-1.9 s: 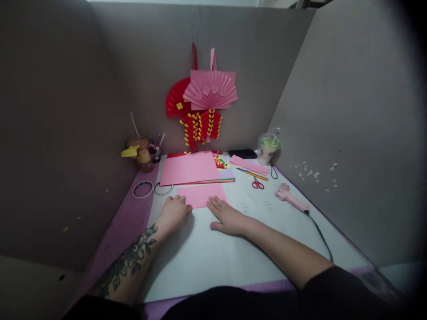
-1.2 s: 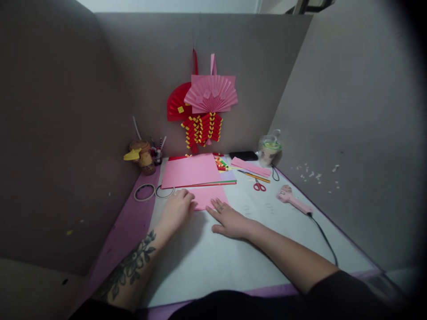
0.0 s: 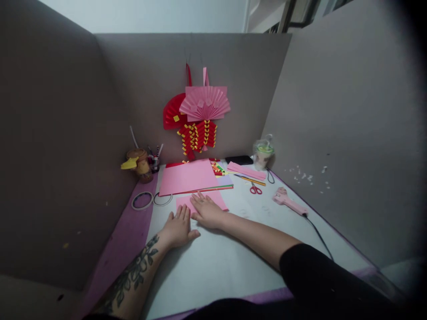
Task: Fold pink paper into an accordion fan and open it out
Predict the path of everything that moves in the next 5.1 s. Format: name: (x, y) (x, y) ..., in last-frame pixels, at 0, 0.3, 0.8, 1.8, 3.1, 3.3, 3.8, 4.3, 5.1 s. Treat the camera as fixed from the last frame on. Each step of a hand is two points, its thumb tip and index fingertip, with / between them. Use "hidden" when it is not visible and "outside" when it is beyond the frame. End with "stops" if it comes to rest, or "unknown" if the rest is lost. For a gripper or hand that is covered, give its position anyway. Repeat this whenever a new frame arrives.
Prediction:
folded pink paper sheet: (202, 203) (200, 203) (202, 207) (198, 209) (208, 211) stops
left hand: (200, 233)/(191, 212) (199, 232)/(191, 211) (229, 218)/(223, 197) (214, 217)/(211, 203) (178, 216)/(178, 207) (216, 276)/(219, 239) (215, 229)/(216, 207) (188, 227)/(182, 211) (130, 252)/(146, 237)
right hand: (192, 216)/(192, 200) (203, 215)/(201, 199) (219, 214)/(218, 199) (231, 205)/(231, 189) (210, 215)/(211, 199) unknown

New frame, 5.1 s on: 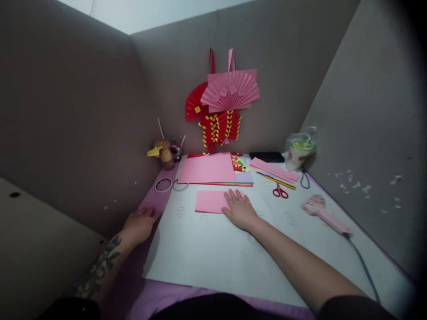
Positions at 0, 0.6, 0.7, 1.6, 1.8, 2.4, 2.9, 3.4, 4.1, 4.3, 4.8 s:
folded pink paper sheet: (219, 202) (219, 202) (219, 202) (219, 201) (218, 200) (218, 199) (219, 190) (217, 189) (204, 176) (214, 176) (216, 196)
left hand: (148, 221)/(162, 213) (233, 208)/(232, 193) (230, 208)/(226, 193) (216, 214)/(215, 213) (215, 211)/(214, 211) (215, 207)/(214, 208) (205, 196)/(207, 195) (196, 187)/(198, 187) (201, 189)/(204, 196) (204, 195)/(209, 192) (208, 204)/(211, 205)

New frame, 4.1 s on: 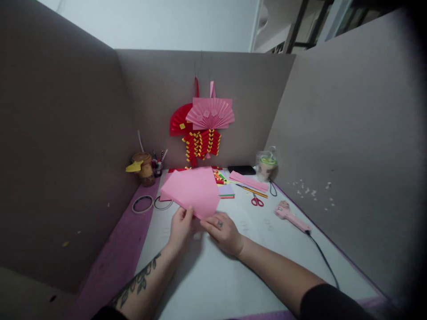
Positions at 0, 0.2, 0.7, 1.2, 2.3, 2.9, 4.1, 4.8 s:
folded pink paper sheet: (193, 192) (203, 191) (204, 212) (201, 209) (202, 212) stops
left hand: (191, 206)/(193, 213) (193, 212)/(197, 208) (197, 221)/(199, 223) (181, 208)/(188, 199) (183, 225)/(185, 227) (193, 223)/(192, 224) (184, 220)/(183, 222) (200, 220)/(199, 222)
right hand: (210, 228)/(200, 224) (209, 239)/(198, 236) (213, 219)/(213, 221) (216, 214)/(216, 217) (227, 220)/(226, 222) (220, 222)/(221, 223) (226, 217)/(227, 221) (212, 219)/(210, 222)

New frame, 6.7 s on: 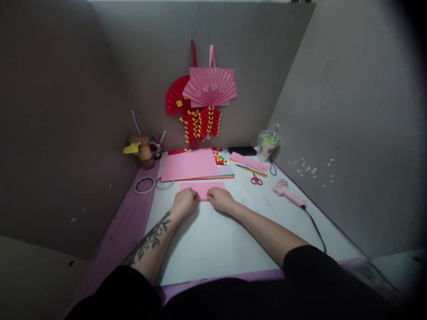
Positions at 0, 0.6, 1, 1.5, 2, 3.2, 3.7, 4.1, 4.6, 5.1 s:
left hand: (199, 198)/(198, 199) (198, 196)/(194, 198) (191, 197)/(185, 202) (183, 199)/(177, 203) (182, 197)/(184, 197) unknown
right hand: (210, 196)/(208, 198) (210, 197)/(210, 198) (215, 196)/(216, 196) (223, 195)/(224, 196) (228, 196)/(229, 196) (229, 203)/(225, 201) (226, 202)/(225, 201) (196, 201)/(194, 203) (187, 203)/(189, 203) (187, 203)/(189, 203)

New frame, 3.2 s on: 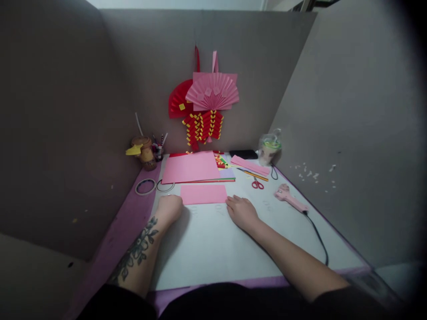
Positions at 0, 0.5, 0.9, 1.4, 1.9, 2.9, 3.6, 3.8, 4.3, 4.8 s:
right hand: (229, 207)/(225, 204) (226, 206)/(225, 205) (196, 204)/(194, 205) (187, 205)/(190, 206) (188, 206)/(190, 205) (191, 206)/(191, 206) (191, 206)/(190, 202) (190, 207)/(189, 202) (199, 205)/(200, 204) (214, 203)/(216, 203)

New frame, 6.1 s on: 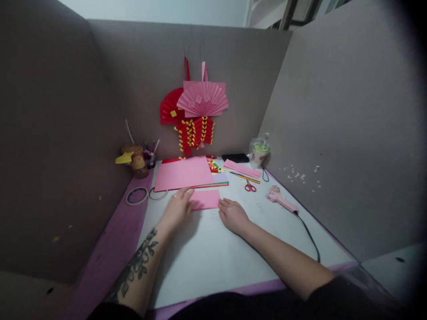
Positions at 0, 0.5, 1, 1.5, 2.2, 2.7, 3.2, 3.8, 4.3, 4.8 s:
left hand: (188, 204)/(193, 192) (203, 224)/(203, 206) (201, 225)/(203, 207) (197, 228)/(203, 208) (199, 224)/(203, 207) (197, 228)/(203, 209) (198, 225)/(203, 208) stops
right hand: (222, 211)/(217, 205) (222, 196)/(222, 195) (235, 162)/(230, 157) (237, 165)/(231, 157) (231, 163)/(225, 152) (228, 165)/(226, 156) (228, 161)/(233, 156) (246, 170)/(243, 169) (232, 172)/(241, 159) (234, 171)/(238, 155)

